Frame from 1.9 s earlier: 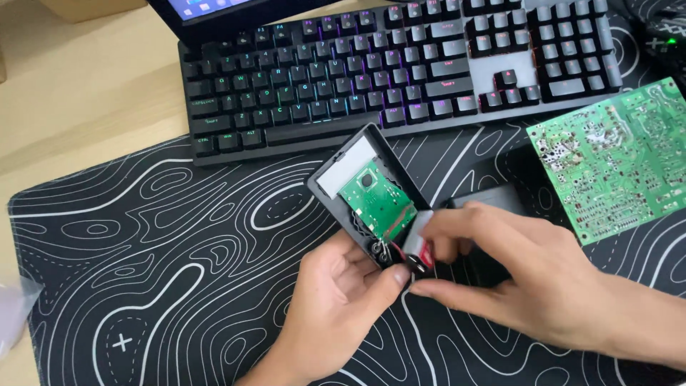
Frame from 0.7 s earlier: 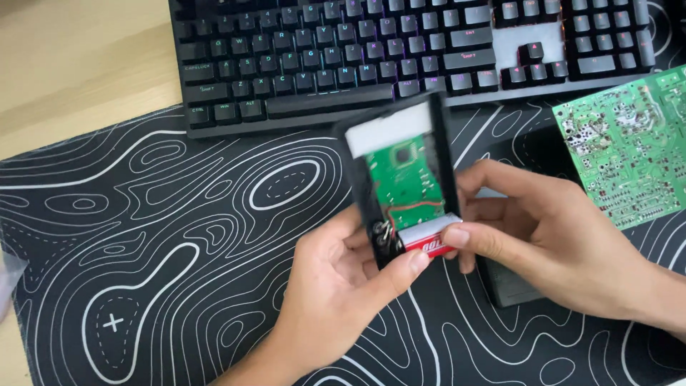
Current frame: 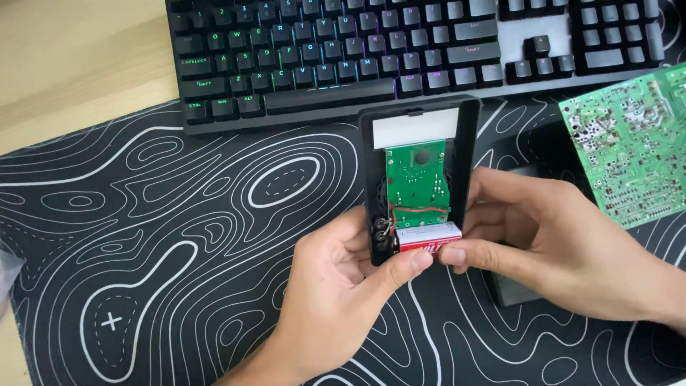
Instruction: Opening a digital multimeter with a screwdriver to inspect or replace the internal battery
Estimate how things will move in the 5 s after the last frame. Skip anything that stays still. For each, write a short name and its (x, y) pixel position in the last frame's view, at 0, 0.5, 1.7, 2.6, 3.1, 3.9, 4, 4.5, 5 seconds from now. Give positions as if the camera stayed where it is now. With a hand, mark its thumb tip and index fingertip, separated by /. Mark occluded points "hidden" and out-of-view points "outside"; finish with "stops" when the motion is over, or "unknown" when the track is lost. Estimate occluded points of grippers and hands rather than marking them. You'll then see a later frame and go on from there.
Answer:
black digital multimeter: (417, 182) (406, 175) (404, 179) (418, 175) (423, 175) (425, 167) (403, 195) (438, 231) (447, 257)
red 9V battery: (429, 239) (423, 232) (423, 234) (436, 237) (439, 238) (436, 224) hidden hidden hidden
left hand: (427, 257)/(426, 217) (419, 243)/(426, 215) (413, 248)/(415, 206) (405, 250)/(432, 224) (401, 242)/(423, 238) (459, 278)/(432, 194) (463, 286)/(464, 237) (460, 292)/(487, 254) (466, 330)/(474, 300)
right hand: (445, 261)/(431, 236) (444, 239)/(446, 242) (442, 238)/(448, 234) (457, 241)/(456, 238) (460, 244)/(452, 238) (441, 269)/(463, 226) (433, 295)/(442, 238) (491, 242)/(440, 236) (507, 247)/(450, 257)

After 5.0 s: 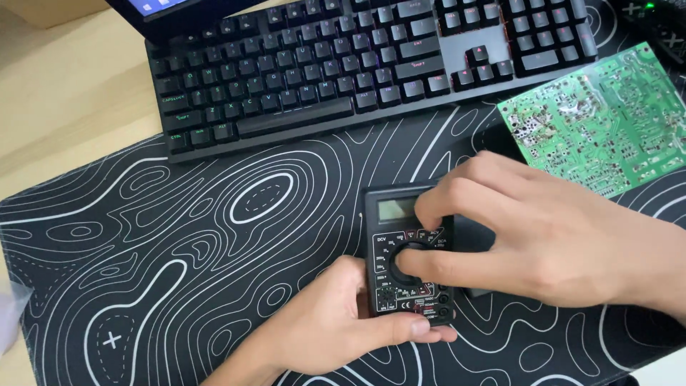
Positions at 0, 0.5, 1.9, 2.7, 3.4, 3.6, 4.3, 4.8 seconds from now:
black digital multimeter: (409, 257) (403, 237) (389, 227) (416, 264) (351, 184) (402, 228) (408, 243) (400, 233)
left hand: (430, 323)/(441, 296) (450, 304)/(463, 279) (408, 253)/(391, 255) (385, 241)/(378, 198) (402, 233)/(402, 244) (420, 285)/(434, 252) (427, 306)/(445, 277) (426, 294)/(446, 267)
right hand: (457, 244)/(411, 257) (414, 260)/(418, 233) (411, 243)/(436, 281) (409, 231)/(453, 269) (441, 207)/(441, 251) (457, 235)/(413, 237) (440, 255)/(438, 171) (437, 254)/(428, 190)

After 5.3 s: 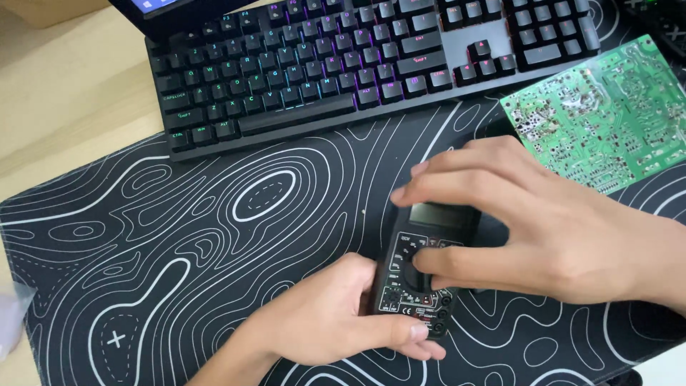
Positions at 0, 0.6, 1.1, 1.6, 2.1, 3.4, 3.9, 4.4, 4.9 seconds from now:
black digital multimeter: (427, 268) (389, 227) (384, 219) (384, 222) (386, 227) (388, 223) (396, 251) (398, 241) (393, 246)
red 9V battery: hidden hidden hidden (343, 229) (345, 256) (364, 269) (347, 248) (354, 254) (353, 248)
left hand: (425, 331)/(421, 336) (435, 272)/(401, 308) (422, 257)/(398, 291) (341, 243)/(340, 180) (359, 290)/(334, 216) (369, 294)/(366, 231) (353, 257)/(343, 229) (363, 264)/(360, 244) (366, 257)/(359, 234)
right hand: (445, 271)/(423, 257) (410, 248)/(442, 233) (408, 229)/(440, 231) (466, 209)/(439, 163) (415, 252)/(392, 174) (397, 278)/(370, 224) (385, 246)/(378, 224) (379, 259)/(367, 245) (386, 249)/(360, 232)

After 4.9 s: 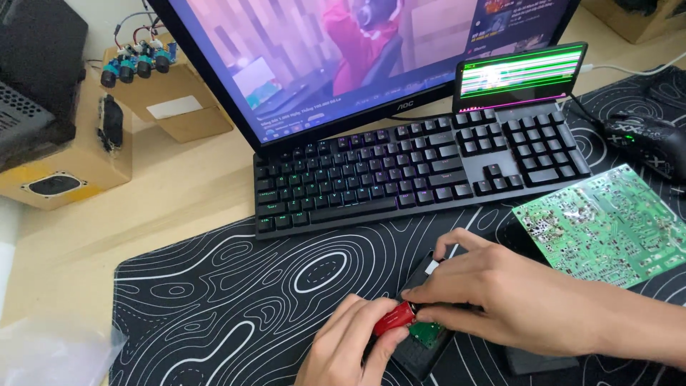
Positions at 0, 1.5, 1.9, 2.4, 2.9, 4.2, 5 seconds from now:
black digital multimeter: (428, 318) (423, 327) (444, 316) (427, 314) (433, 311) (435, 326) (426, 325)
red 9V battery: (393, 318) (394, 316) (387, 308) (339, 286) (337, 284) (337, 284) (386, 322)
left hand: (404, 328)/(398, 308) (405, 330)/(397, 303) (388, 319)/(384, 296) (344, 293)/(340, 280) outside/(390, 281) outside/(398, 281) (407, 326)/(386, 298)
right hand: (421, 320)/(400, 305) (416, 298)/(407, 298) (429, 287)/(400, 279) (473, 316)/(429, 324) (447, 282)/(435, 269) (449, 299)/(436, 279) (423, 302)/(403, 274)

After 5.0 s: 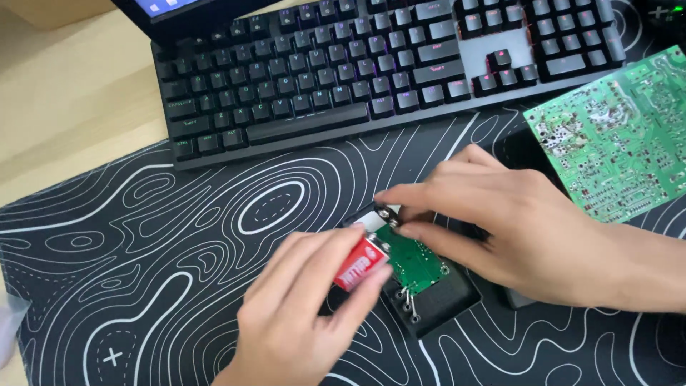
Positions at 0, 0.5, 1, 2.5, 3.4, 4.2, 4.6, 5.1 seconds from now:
red 9V battery: (360, 264) (362, 257) (366, 256) (381, 267) (393, 301) (401, 287) (400, 279) (406, 278)
left hand: (388, 265)/(361, 233) (387, 255)/(363, 227) (383, 251)/(366, 224) (399, 281)/(376, 235) (416, 314)/(380, 261) (430, 296)/(395, 249) (425, 289)/(394, 247) (426, 287)/(402, 257)
right hand: (408, 234)/(384, 200) (405, 246)/(384, 214) (405, 258)/(379, 217) (424, 272)/(397, 256) (425, 298)/(415, 289) (428, 276)/(413, 267) (437, 277)/(406, 262) (439, 272)/(406, 253)

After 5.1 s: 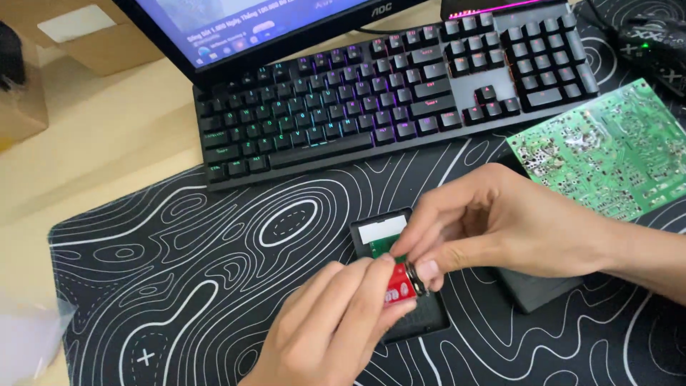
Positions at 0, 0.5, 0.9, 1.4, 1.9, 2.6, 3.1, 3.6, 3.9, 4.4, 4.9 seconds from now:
black digital multimeter: (400, 276) (400, 276) (399, 273) (389, 250) (395, 243) (391, 241) (404, 238) (396, 221) (396, 214) (386, 219) (386, 220)
red 9V battery: (394, 283) (395, 284) (410, 306) (444, 259) (430, 265) (427, 271) (432, 277) (412, 272) (413, 271) (408, 276) (407, 274)
left hand: (412, 292)/(391, 266) (410, 295)/(388, 261) (408, 322)/(396, 266) (410, 293)/(371, 258) (335, 265)/(378, 243) (382, 273)/(366, 231) (420, 299)/(345, 202) (391, 285)/(383, 233) (392, 281)/(397, 264) (391, 276)/(397, 259) (393, 292)/(392, 250)
right hand: (422, 278)/(395, 263) (425, 300)/(392, 273) (428, 293)/(398, 265) (450, 278)/(425, 244) (474, 252)/(425, 258) (446, 273)/(421, 255) (448, 299)/(436, 213) (428, 296)/(405, 250) (425, 288)/(397, 246) (421, 282)/(413, 267) (422, 282)/(396, 256)

